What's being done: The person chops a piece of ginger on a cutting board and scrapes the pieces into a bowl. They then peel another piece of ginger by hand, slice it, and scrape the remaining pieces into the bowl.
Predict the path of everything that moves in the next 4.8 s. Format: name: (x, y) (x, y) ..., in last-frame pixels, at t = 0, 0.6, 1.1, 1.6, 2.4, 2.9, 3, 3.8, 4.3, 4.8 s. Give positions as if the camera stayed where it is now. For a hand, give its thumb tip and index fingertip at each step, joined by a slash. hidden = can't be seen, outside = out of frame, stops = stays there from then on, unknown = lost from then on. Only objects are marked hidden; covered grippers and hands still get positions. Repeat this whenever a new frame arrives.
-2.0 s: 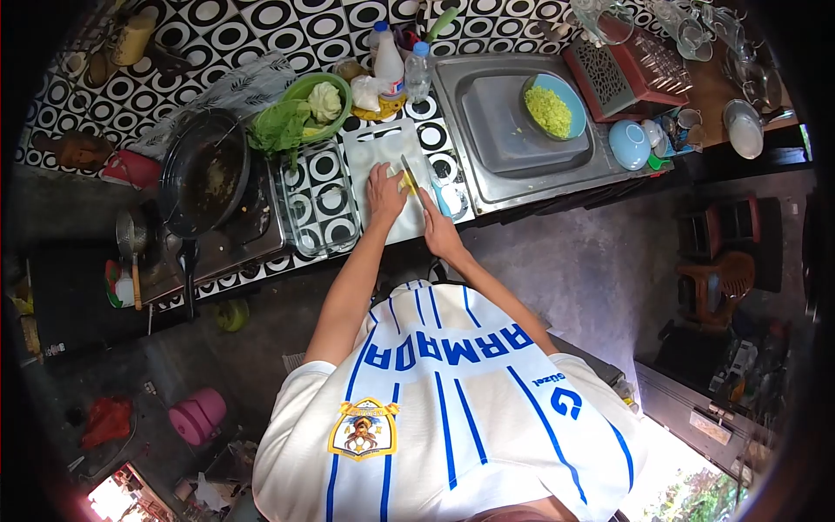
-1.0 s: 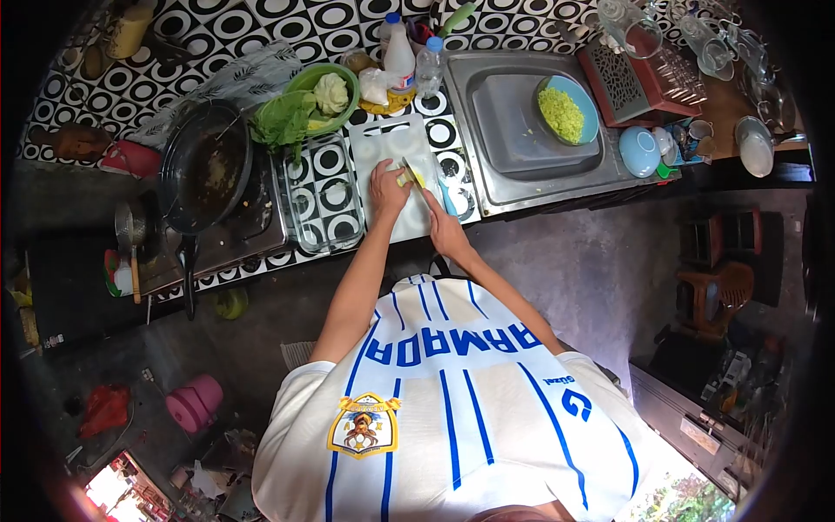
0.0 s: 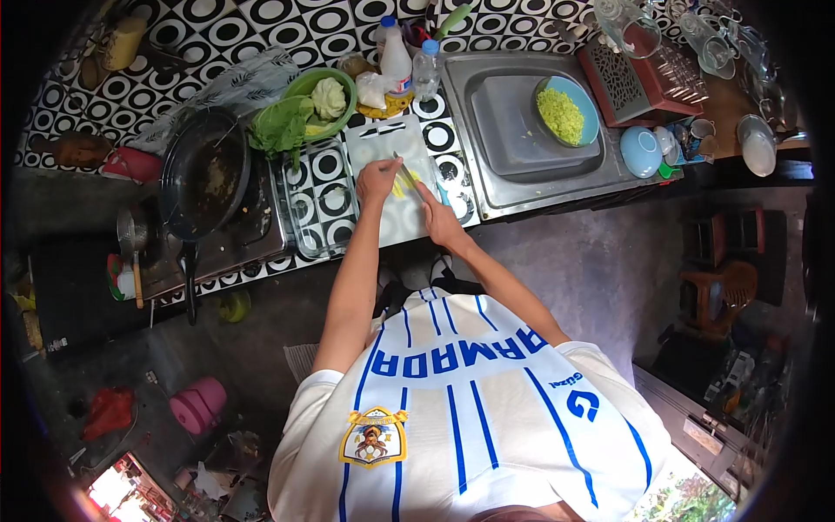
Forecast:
right hand: (426, 205)/(421, 181) (426, 206)/(422, 179) (422, 204)/(418, 176) (425, 211)/(419, 185) (421, 208)/(422, 199) (415, 197)/(421, 202) (414, 191)/(420, 197) (434, 204)/(438, 210) stops

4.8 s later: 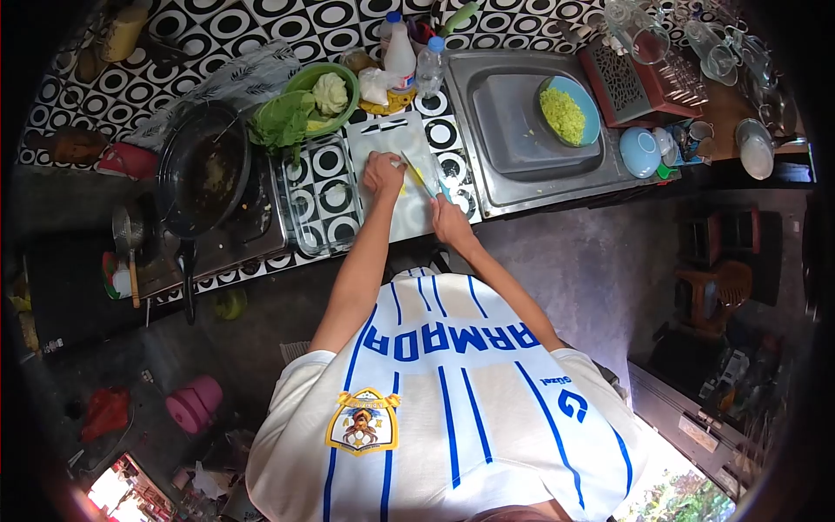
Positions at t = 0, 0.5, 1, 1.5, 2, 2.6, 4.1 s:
kitchen knife with steel blade: (424, 184) (416, 179) (417, 177) (423, 175) (418, 183) (411, 193) (427, 203)
left hand: (405, 168)/(398, 160) (407, 177)/(400, 160) (406, 177)/(399, 160) (384, 183)/(377, 169) (394, 181)/(393, 171) (396, 184)/(398, 177) (369, 172)/(366, 158)

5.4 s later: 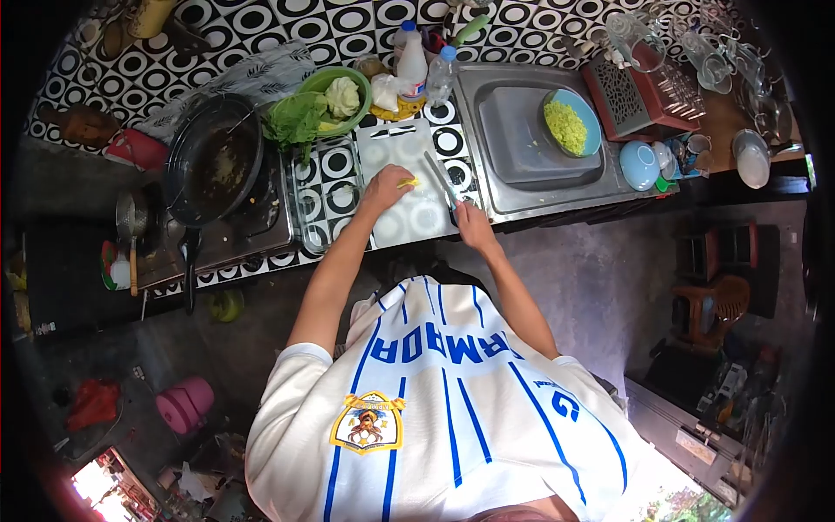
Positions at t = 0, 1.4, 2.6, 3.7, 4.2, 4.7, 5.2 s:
kitchen knife with steel blade: (445, 188) (412, 169) (411, 176) (433, 216) (408, 177) (418, 210) (424, 193)
right hand: (459, 203)/(458, 214) (421, 185)/(422, 194) (421, 190)/(422, 202) (440, 233)/(442, 245) (415, 192)/(416, 204) (420, 217)/(425, 228) (434, 211)/(437, 226)

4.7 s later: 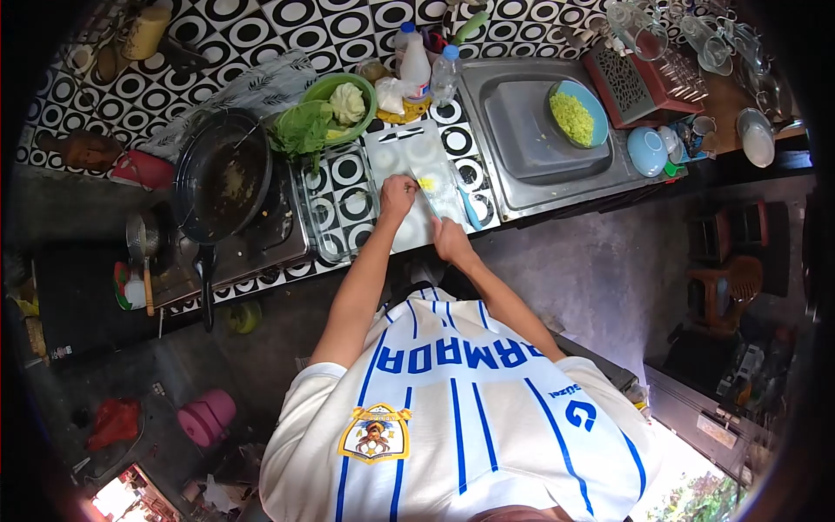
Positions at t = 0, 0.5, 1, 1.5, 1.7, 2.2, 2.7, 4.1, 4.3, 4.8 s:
kitchen knife with steel blade: (432, 211) (438, 195) (415, 183) (437, 224) (439, 214) (410, 182) (432, 228) (434, 218) (424, 195) (411, 196)
right hand: (434, 218)/(440, 229) (449, 212)/(453, 227) (423, 198)/(426, 211) (444, 240)/(450, 251) (450, 231)/(454, 244) (418, 196)/(420, 210) (441, 244)/(447, 255) (445, 231)/(448, 252) (434, 210)/(439, 224) (418, 209)/(424, 223)

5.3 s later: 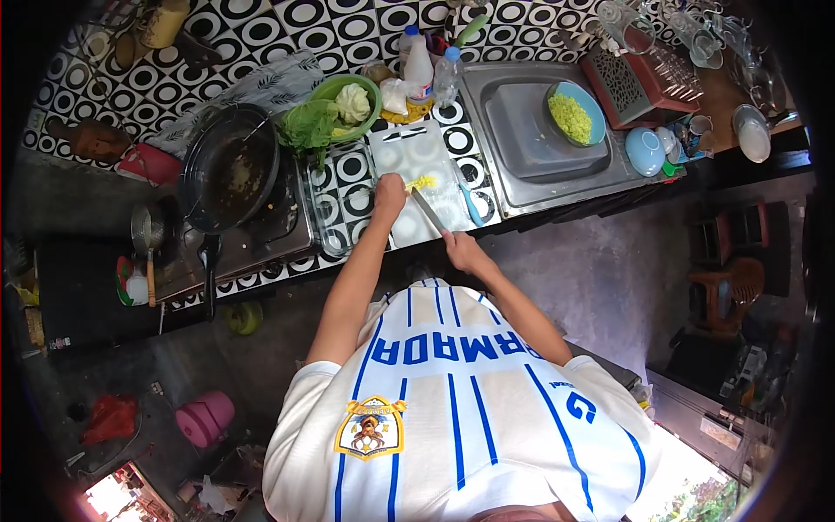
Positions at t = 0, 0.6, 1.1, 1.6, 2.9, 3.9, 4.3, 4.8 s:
kitchen knife with steel blade: (434, 218) (411, 193) (426, 223) (412, 197) (435, 200) (450, 196) (449, 181) (452, 170)
left hand: (404, 192)/(400, 189) (398, 188)/(401, 186) (395, 190)/(392, 180) (398, 190)/(392, 180) (417, 226)/(391, 194) (413, 196)/(416, 191) (416, 191)/(417, 188) (418, 189)/(418, 188)
right hand: (444, 230)/(451, 246) (419, 203)/(421, 216) (436, 236)/(444, 252) (421, 205)/(424, 221) (447, 209)/(453, 223) (457, 200)/(473, 204) (463, 180)/(468, 176) (468, 165)/(461, 162)

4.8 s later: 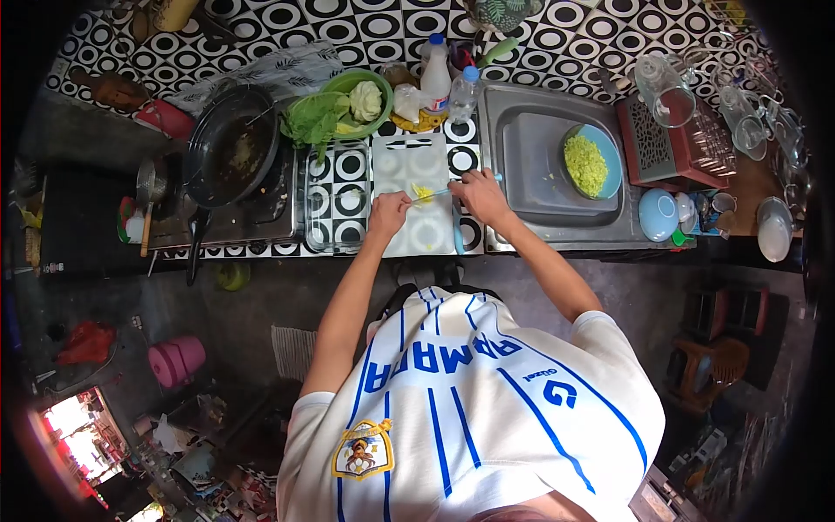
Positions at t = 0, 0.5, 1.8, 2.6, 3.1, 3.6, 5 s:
kitchen knife with steel blade: (444, 193) (435, 186) (407, 173) (410, 181) (412, 180) (410, 177) (405, 176)
left hand: (407, 204)/(408, 202) (403, 202)/(401, 201) (394, 201)/(390, 200) (393, 203)/(390, 200) (394, 206)/(391, 204) (395, 203)/(390, 199) (388, 202)/(386, 200)
right hand: (459, 193)/(454, 189) (448, 186)/(442, 182) (417, 163)/(407, 157) (426, 173)/(415, 167) (426, 173)/(414, 166) (420, 167)/(410, 161) (414, 168)/(408, 169)

